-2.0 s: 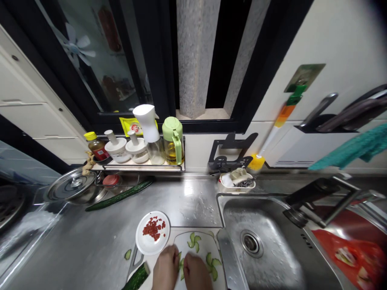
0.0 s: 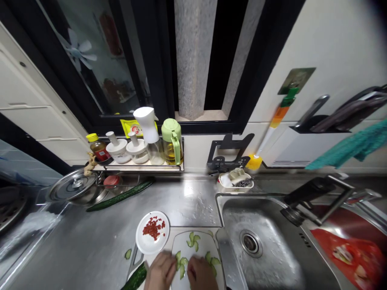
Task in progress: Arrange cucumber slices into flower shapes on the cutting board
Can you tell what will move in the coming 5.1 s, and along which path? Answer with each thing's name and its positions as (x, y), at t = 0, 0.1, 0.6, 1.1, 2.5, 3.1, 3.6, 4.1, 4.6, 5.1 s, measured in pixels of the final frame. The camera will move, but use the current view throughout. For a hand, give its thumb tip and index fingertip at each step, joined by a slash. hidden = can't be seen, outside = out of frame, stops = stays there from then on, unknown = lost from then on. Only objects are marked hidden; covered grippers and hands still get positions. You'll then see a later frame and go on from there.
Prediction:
small red goji berry: hidden hidden hidden hidden hidden (192, 251) (194, 245) (194, 241) stops
left hand: (174, 261)/(177, 260) (177, 265)/(180, 263) (178, 267)/(182, 264) (178, 265)/(181, 264) (159, 233)/(161, 237) (192, 246)/(192, 254) (194, 240)/(193, 245) stops
right hand: (194, 271)/(189, 271) (194, 271)/(189, 271) (189, 271)/(181, 267) (189, 271)/(181, 268) (192, 270)/(187, 269) (198, 253)/(194, 256) (199, 243)/(195, 249) (200, 242)/(196, 245) stops

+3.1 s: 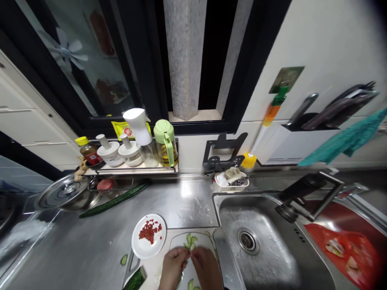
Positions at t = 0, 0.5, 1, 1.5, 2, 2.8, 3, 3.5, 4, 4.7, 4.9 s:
small red goji berry: (189, 253) (191, 247) (191, 243) stops
small red goji berry: hidden hidden hidden hidden hidden hidden hidden (149, 238) (199, 258) (209, 263) (208, 263)
left hand: (189, 248)/(188, 256) (190, 242)/(190, 247) (191, 239)/(191, 245) (188, 240)/(191, 246) (188, 240)/(190, 247) (150, 236)/(152, 237) (150, 235)/(151, 235) (149, 236)/(150, 244) (193, 258)/(197, 261) (204, 266)/(209, 269) (203, 265)/(208, 268)
right hand: (195, 255)/(192, 258) (196, 245)/(192, 251) (197, 243)/(193, 246) (198, 243)/(193, 245) (198, 243)/(194, 246) (197, 252)/(193, 256) (197, 254)/(193, 257) (198, 254)/(194, 257) (217, 259)/(213, 261) (217, 269)/(212, 273) (215, 267)/(210, 271)

